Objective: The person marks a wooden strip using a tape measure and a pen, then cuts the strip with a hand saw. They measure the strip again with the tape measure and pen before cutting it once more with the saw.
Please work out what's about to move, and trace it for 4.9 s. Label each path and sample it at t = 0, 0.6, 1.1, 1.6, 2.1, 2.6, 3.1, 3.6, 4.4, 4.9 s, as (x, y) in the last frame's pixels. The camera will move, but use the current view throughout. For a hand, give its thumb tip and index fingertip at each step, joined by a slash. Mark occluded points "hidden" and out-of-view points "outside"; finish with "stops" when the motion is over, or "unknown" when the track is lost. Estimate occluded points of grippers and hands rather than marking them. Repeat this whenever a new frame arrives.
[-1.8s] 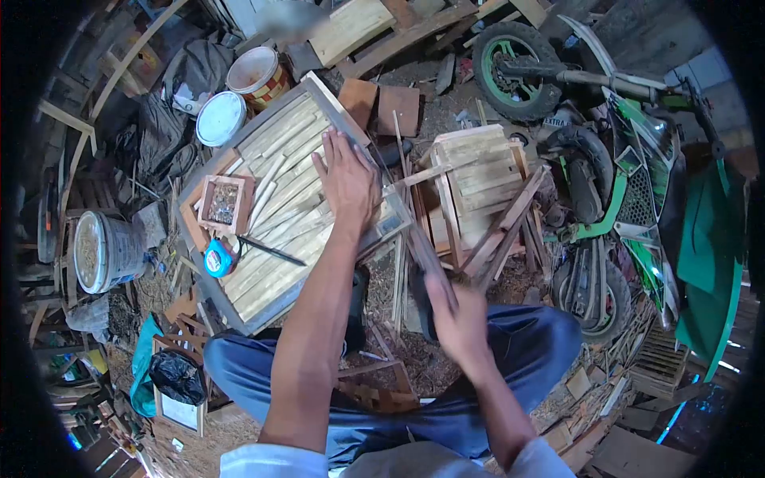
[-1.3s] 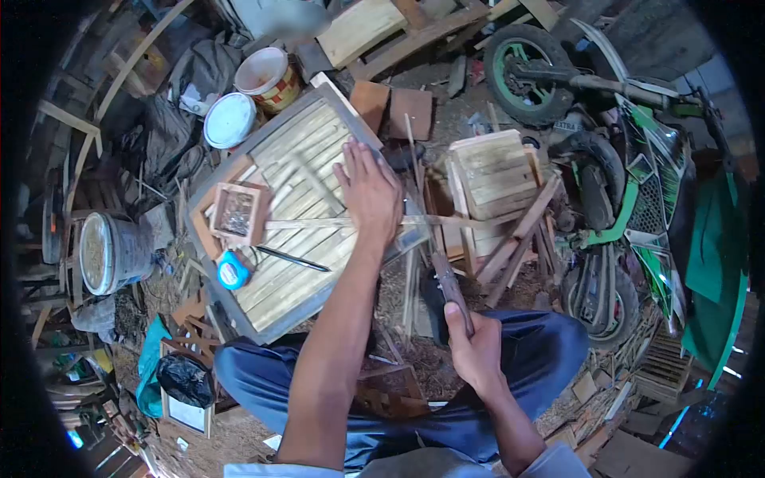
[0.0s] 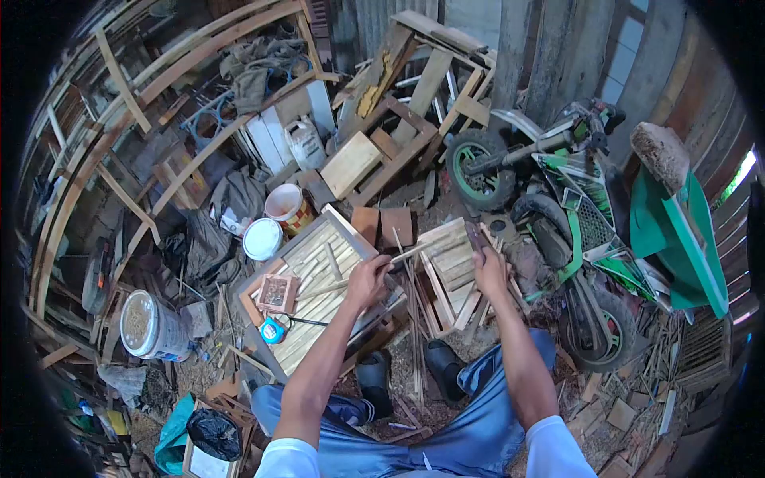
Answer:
hand saw: (475, 239) (452, 245) (456, 254) stops
long wooden strip: (382, 265) (359, 280) (317, 368) (366, 359) (402, 333) (427, 330) (470, 314) (457, 312) (465, 309) (375, 341)
short wooden strip: hidden hidden hidden hidden (432, 327) (488, 303) (512, 289) (513, 289) (513, 289) hidden
left hand: (392, 268)/(389, 261) (377, 273)/(376, 266) (370, 354)/(369, 348) (419, 341)/(414, 338) (418, 323)/(415, 319) (435, 322)/(433, 320) (475, 310)/(479, 300) (456, 311)/(458, 304) (460, 309)/(462, 303) (371, 347)/(372, 335)
right hand: (472, 256)/(479, 253) (464, 270)/(470, 261) (414, 351)/(415, 349) (452, 346)/(457, 343) (442, 344)/(444, 343) (479, 321)/(475, 315) (522, 299)/(519, 299) (527, 285)/(524, 288) (475, 305)/(473, 296) (428, 306)/(426, 301)

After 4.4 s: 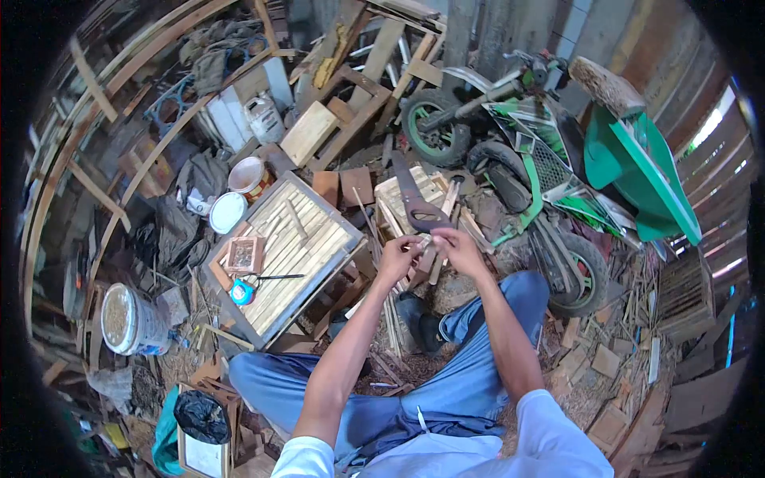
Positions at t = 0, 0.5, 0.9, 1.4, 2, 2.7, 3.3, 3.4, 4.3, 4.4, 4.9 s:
long wooden strip: (423, 241) (338, 279) (279, 314) (260, 328) (253, 320) (253, 320) (234, 357) (232, 361) (248, 362) (249, 359) (242, 356)
blue and pink tape measure: (243, 292) (243, 292) (243, 292) (243, 292) (243, 292) (235, 297) (262, 336) (259, 330) (262, 321) (270, 302) (273, 278)
black pen: (281, 277) (281, 277) (281, 277) (281, 277) (266, 257) (251, 271) (261, 314) (260, 307) (249, 309) (255, 289) (262, 262)
left hand: (420, 244)/(421, 240) (335, 288)/(335, 276) (258, 337)/(254, 330) (255, 332)/(247, 323) (230, 331)/(224, 323) (244, 300)/(226, 290) (267, 358)/(244, 335) (264, 366)/(246, 341) (241, 341)/(242, 339) (234, 341)/(235, 340) (225, 342)/(225, 341)
right hand: (434, 239)/(432, 232) (388, 243)/(386, 239) (326, 266)/(327, 260) (295, 268)/(291, 262) (279, 262)/(277, 256) (251, 281)/(253, 280) (256, 342)/(259, 330) (253, 344)/(256, 321) (259, 337)/(253, 318) (269, 315)/(262, 298) (275, 290)/(268, 276)

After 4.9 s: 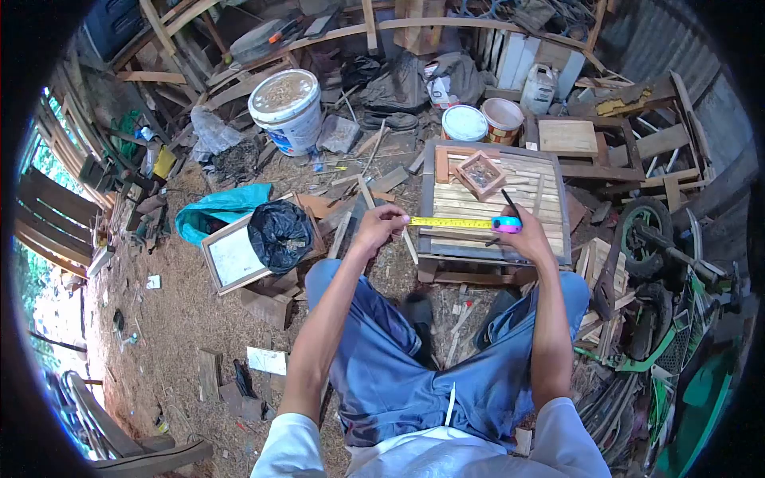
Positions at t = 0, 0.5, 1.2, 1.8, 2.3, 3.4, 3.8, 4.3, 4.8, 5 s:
long wooden strip: (409, 244) (413, 236) (416, 239) (419, 235) (418, 236) (418, 215) (432, 184) (456, 188) stops
blue and pink tape measure: (507, 223) (499, 223) (498, 234) (496, 239) (497, 243) (494, 235) (489, 228) (489, 238) stops
black pen: (510, 203) (500, 204) (497, 214) (495, 219) (495, 222) (500, 213) (501, 208) (496, 221) stops
left hand: (407, 219)/(406, 217) (414, 219)/(413, 219) (419, 228)/(416, 229) (422, 233)/(417, 228) (421, 232)/(417, 228) (421, 209)/(422, 206) (429, 173)/(422, 170) (436, 167)/(433, 162) (443, 166)/(439, 160) (453, 183)/(449, 178)
right hand: (500, 233)/(505, 218) (494, 231)/(500, 216) (495, 238)/(500, 224) (497, 246)/(504, 230) (498, 249)/(503, 234) (490, 244)/(500, 227) (482, 236)/(495, 221) (481, 243)/(498, 233) stops

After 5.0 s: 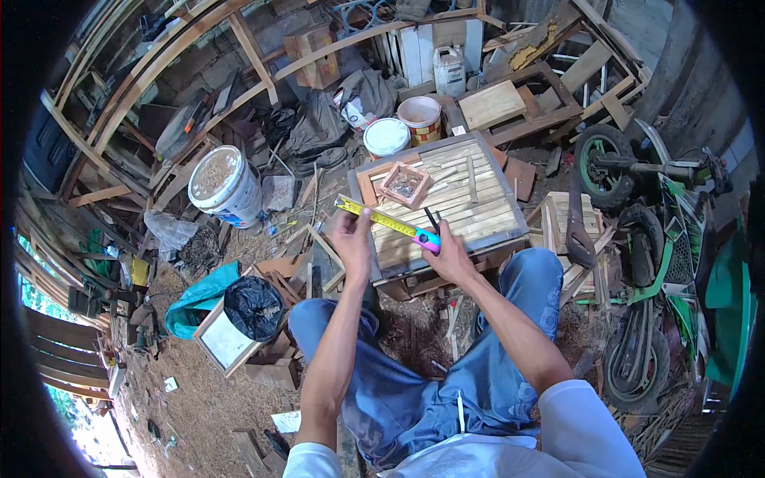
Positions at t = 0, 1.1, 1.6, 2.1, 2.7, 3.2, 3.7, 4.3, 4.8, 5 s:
long wooden strip: (378, 215) (346, 197) stops
blue and pink tape measure: (428, 241) (408, 247) (404, 250) (406, 256) stops
black pen: (432, 221) (408, 234) (430, 228) (445, 228) (435, 240) stops
right hand: (425, 249)/(438, 231) (394, 264)/(413, 228) (408, 238)/(418, 223) (427, 219)/(417, 221) (406, 233)/(409, 229) stops

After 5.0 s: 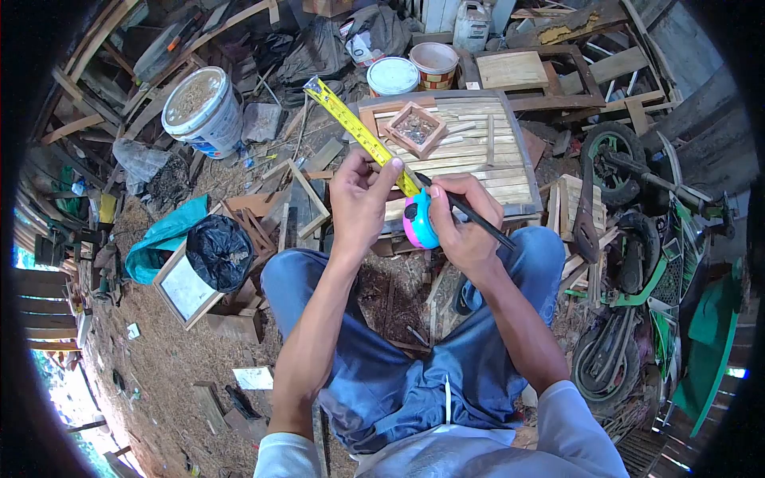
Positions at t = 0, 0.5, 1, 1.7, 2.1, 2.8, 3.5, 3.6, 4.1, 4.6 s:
long wooden strip: (360, 133) (356, 136) (356, 136) (355, 134) (353, 133) (352, 133) (353, 134) (352, 133) (340, 138) (371, 159)
blue and pink tape measure: (422, 221) (420, 221) (420, 222) (420, 221) (419, 221) (418, 222) (418, 222) (420, 220) (407, 207) (412, 203)
black pen: (466, 210) (465, 212) (464, 212) (465, 212) (464, 214) (462, 215) (462, 213) (463, 211) (427, 219) (441, 211)
left hand: (397, 160)/(392, 156) (395, 159)/(390, 156) (397, 160)/(390, 159) (397, 160)/(390, 159) (396, 160)/(390, 157) (396, 160)/(390, 159) (396, 159)/(389, 160) (397, 159)/(389, 159) (379, 152)/(375, 150) (391, 173)/(388, 174)
right hand: (434, 189)/(439, 186) (432, 192)/(436, 190) (434, 189)/(439, 187) (434, 192)/(437, 188) (432, 192)/(438, 189) (430, 194)/(435, 191) (431, 192)/(437, 189) (433, 190)/(437, 186) (397, 224)/(412, 182) (408, 209)/(420, 178)

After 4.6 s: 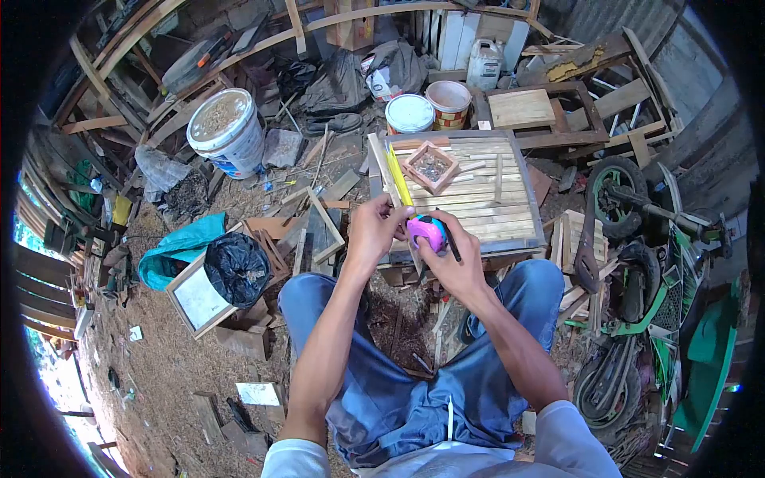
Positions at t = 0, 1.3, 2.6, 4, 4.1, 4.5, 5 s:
hand saw: (586, 249) (586, 249) (598, 242) (555, 248) (556, 245) (556, 247) (557, 236)
long wooden strip: (392, 194) (362, 192) (540, 233) (546, 220) stops
blue and pink tape measure: (427, 234) (408, 228) stops
black pen: (452, 243) (416, 211) stops
left hand: (409, 207)/(406, 208) (358, 184)/(368, 188) (533, 230)/(529, 228) (540, 220)/(541, 195) (542, 221)/(540, 188) stops
right hand: (423, 240)/(435, 213) (418, 215)/(416, 212) (568, 271)/(583, 265) (550, 282)/(542, 305) (549, 281)/(543, 305) (549, 278)/(543, 301) (553, 268)/(547, 293)

